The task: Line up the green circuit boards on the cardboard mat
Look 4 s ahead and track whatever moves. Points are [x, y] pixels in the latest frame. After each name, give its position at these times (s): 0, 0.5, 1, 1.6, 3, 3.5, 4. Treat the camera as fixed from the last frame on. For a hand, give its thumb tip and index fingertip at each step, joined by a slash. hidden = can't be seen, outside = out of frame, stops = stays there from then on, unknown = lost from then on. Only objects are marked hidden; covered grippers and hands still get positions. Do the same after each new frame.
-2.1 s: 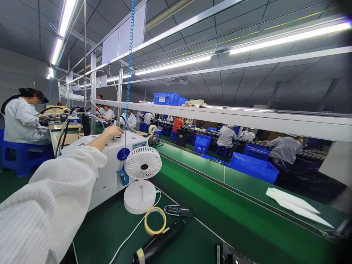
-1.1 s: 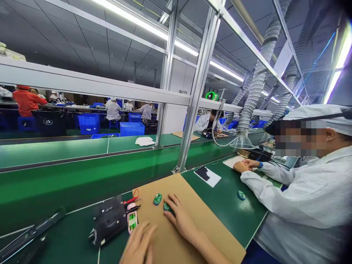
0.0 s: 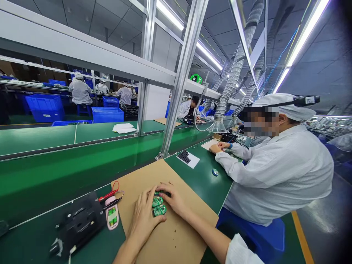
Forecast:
green circuit board: hidden [171, 187] [157, 186] [151, 190] [151, 190] [152, 191] [149, 191]
right hand: [160, 190]/[157, 190] [171, 190]/[164, 188] [162, 185]/[154, 183] [157, 188]/[152, 184] [156, 182]/[151, 180] [156, 180]/[152, 175] [154, 187]/[154, 177]

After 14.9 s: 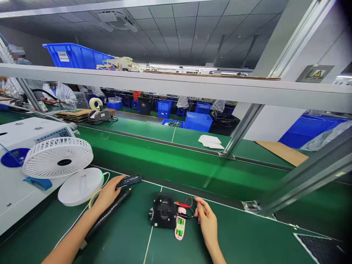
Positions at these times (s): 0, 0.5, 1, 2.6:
yellow tape roll: [96, 198] [96, 198] [100, 203] [138, 222]
black electric screwdriver: [107, 214] [107, 214] [108, 218] [91, 208]
left hand: [121, 186]/[126, 177] [126, 184]/[128, 177] [108, 213]/[109, 208] [93, 209]/[94, 195]

